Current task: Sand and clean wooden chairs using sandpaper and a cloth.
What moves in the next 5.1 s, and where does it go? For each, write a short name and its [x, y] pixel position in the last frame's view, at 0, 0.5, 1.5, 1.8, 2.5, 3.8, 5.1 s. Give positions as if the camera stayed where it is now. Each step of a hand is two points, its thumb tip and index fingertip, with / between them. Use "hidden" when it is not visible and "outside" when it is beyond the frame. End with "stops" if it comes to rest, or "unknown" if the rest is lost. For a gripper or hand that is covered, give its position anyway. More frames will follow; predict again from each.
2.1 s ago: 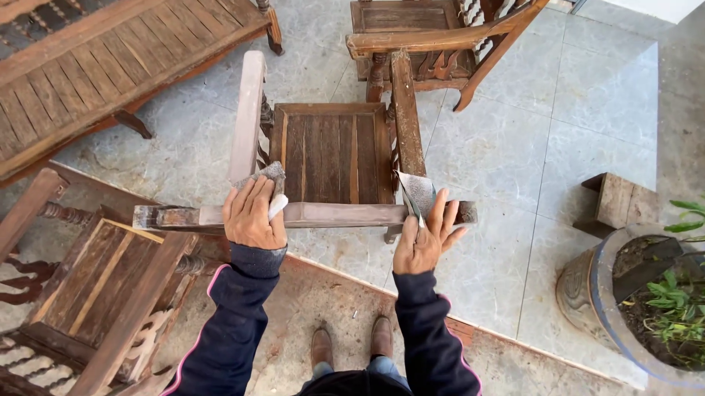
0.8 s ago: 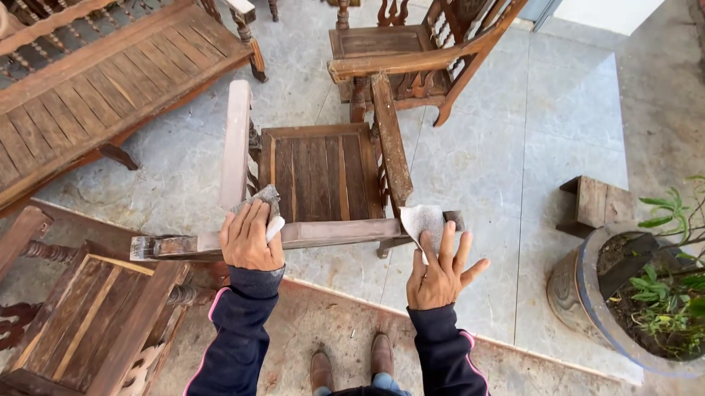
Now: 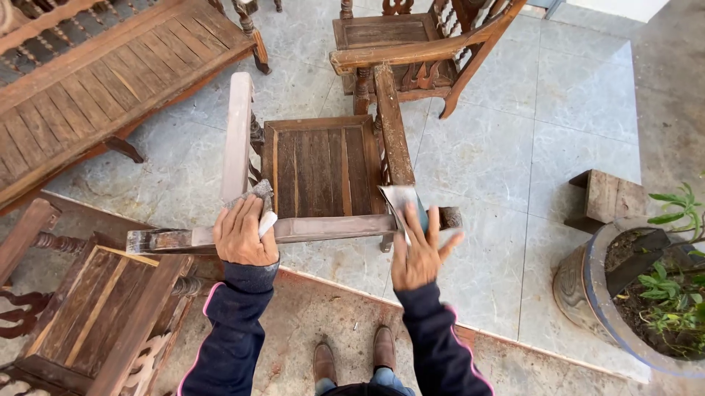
gray gritty sandpaper with white fold: [259, 200] [259, 198] [259, 195] [254, 193] [287, 203] [207, 226] [218, 221]
folded white and teal sandpaper: [403, 207] [418, 193] [424, 195] [397, 193] [437, 192] [341, 201] [345, 200]
left hand: [267, 215]/[258, 201] [269, 213]/[260, 200] [267, 210]/[258, 196] [264, 210]/[254, 195] [303, 228]/[291, 204] [208, 247]/[191, 232] [226, 249]/[223, 225]
right hand: [400, 238]/[402, 216] [416, 225]/[417, 207] [422, 219]/[425, 205] [401, 225]/[401, 207] [447, 217]/[446, 205] [352, 234]/[345, 207] [349, 225]/[349, 210]

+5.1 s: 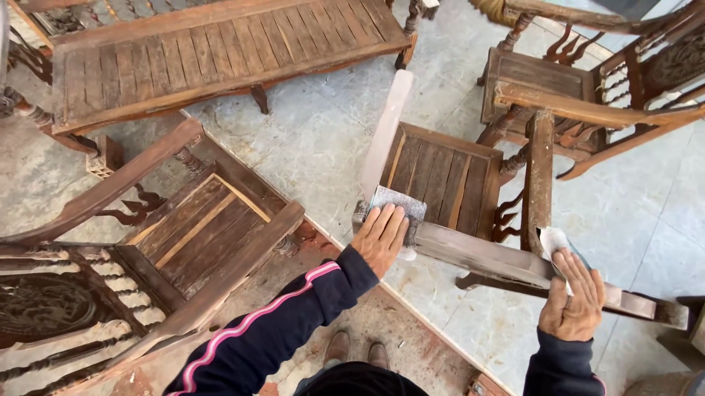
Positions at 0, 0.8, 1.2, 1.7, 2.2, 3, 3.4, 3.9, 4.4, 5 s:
gray gritty sandpaper with white fold: [399, 212] [399, 206] [396, 210] [395, 212] [393, 209] [396, 207] [391, 207] [395, 207] [393, 181] [404, 219]
left hand: [395, 241]/[404, 218] [394, 231]/[403, 209] [389, 236]/[399, 214] [391, 237]/[401, 216] [388, 235]/[398, 216] [389, 232]/[400, 211] [384, 232]/[395, 214] [389, 229]/[399, 209] [382, 203]/[390, 178] [406, 248]/[395, 220]

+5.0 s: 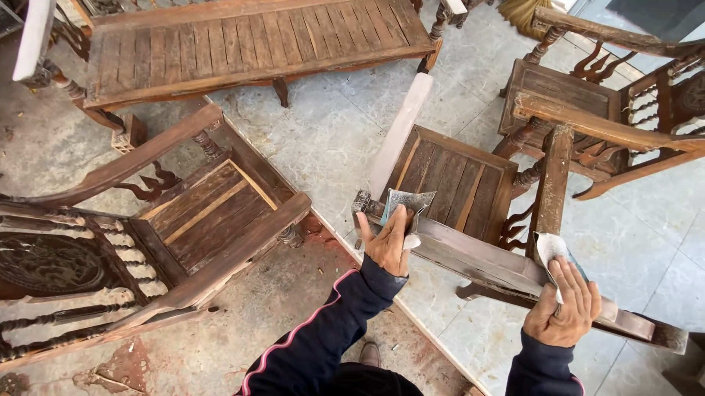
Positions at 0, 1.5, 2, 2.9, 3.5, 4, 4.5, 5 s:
gray gritty sandpaper with white fold: [408, 210] [426, 215] [423, 215] [432, 217] [421, 201] [540, 254] [573, 268] [575, 251]
folded white and teal sandpaper: [555, 254] [537, 260] [563, 281] [545, 259] [543, 269] [659, 345] [522, 294] [509, 272]
left hand: [407, 240]/[398, 209] [420, 241]/[435, 224] [427, 253]/[433, 225] [435, 250]/[449, 225] [412, 236]/[432, 212] [519, 276]/[538, 257] [574, 271]/[572, 257] [578, 238]/[568, 235]
right hand: [551, 283]/[552, 266] [525, 293]/[534, 271] [541, 299]/[553, 280] [527, 287]/[543, 265] [532, 301]/[552, 280] [647, 372]/[627, 358] [521, 307]/[509, 314] [509, 283]/[496, 291]

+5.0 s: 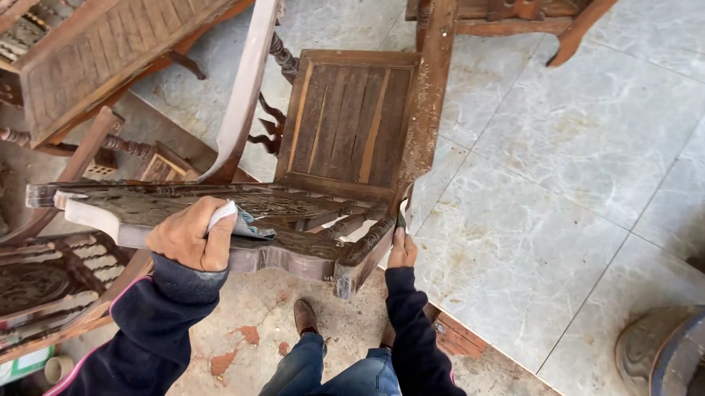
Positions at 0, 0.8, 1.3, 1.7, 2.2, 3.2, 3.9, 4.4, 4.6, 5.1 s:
gray gritty sandpaper with white fold: [242, 223] [245, 211] [316, 230] [310, 237] [308, 236] [314, 232] [312, 227] [321, 235] stops
folded white and teal sandpaper: [402, 217] [378, 241] [379, 245] [367, 236] [376, 242] [389, 240] [349, 266] [378, 251] [393, 238] [393, 243]
left hand: [230, 209]/[225, 206] [233, 198]/[229, 200] [325, 260]/[323, 233] [321, 266]/[316, 237] [316, 268]/[316, 240] [324, 265]/[324, 241] [325, 267]/[324, 237] [321, 271]/[331, 243] [328, 271]/[332, 246] [330, 269]/[331, 244]
right hand: [400, 232]/[391, 243] [381, 297]/[380, 263] [381, 271]/[382, 242] [370, 280]/[368, 251] [379, 268]/[378, 242] [391, 258]/[383, 269] [354, 317]/[355, 277] [378, 287]/[380, 255] [394, 255]/[392, 246] [393, 266]/[386, 269]

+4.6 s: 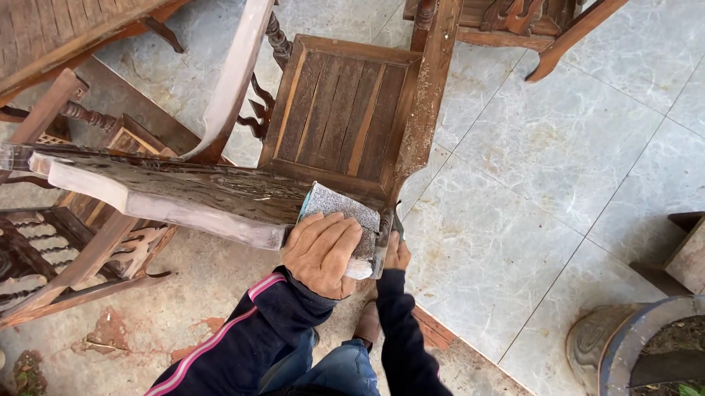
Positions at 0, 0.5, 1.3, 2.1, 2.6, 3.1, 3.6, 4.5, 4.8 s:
folded white and teal sandpaper: [397, 223] [392, 228] [401, 244] [405, 227] [401, 238] [398, 234] [405, 242] [397, 229] [401, 234]
right hand: [397, 240]/[394, 231] [391, 251]/[383, 254] [401, 266]/[404, 236] [403, 249]/[395, 247] [402, 265]/[400, 245] [401, 263]/[398, 240] [405, 268]/[406, 241] [398, 257]/[396, 225] [399, 250]/[392, 247]

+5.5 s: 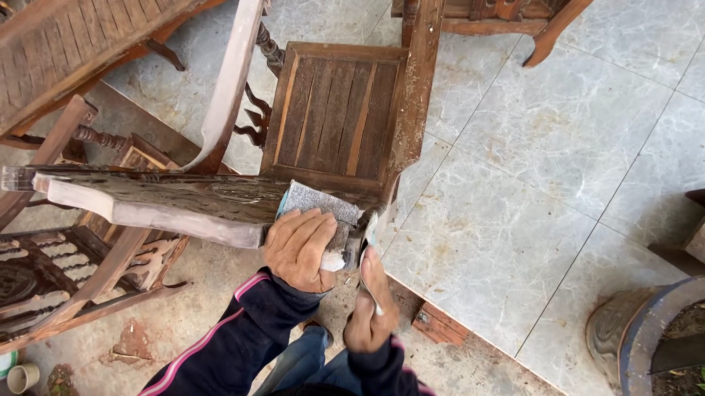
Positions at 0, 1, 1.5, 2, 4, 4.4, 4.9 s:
gray gritty sandpaper with white fold: [322, 212] [320, 217] [347, 219] [93, 241] [200, 148] [122, 141] [144, 146]
folded white and teal sandpaper: [371, 244] [383, 246] [439, 238] [241, 231] [213, 126] [227, 119] [73, 128]
left hand: [326, 246]/[331, 224] [328, 246]/[330, 223] [382, 250]/[364, 237] [106, 251]/[70, 233] [197, 146]/[208, 136] [108, 173]/[115, 148] [145, 168]/[142, 150]
right hand: [371, 287]/[371, 257] [383, 258]/[378, 251] [432, 244]/[429, 251] [257, 287]/[261, 266] [188, 158]/[206, 145] [206, 130]/[233, 138] [68, 150]/[77, 130]

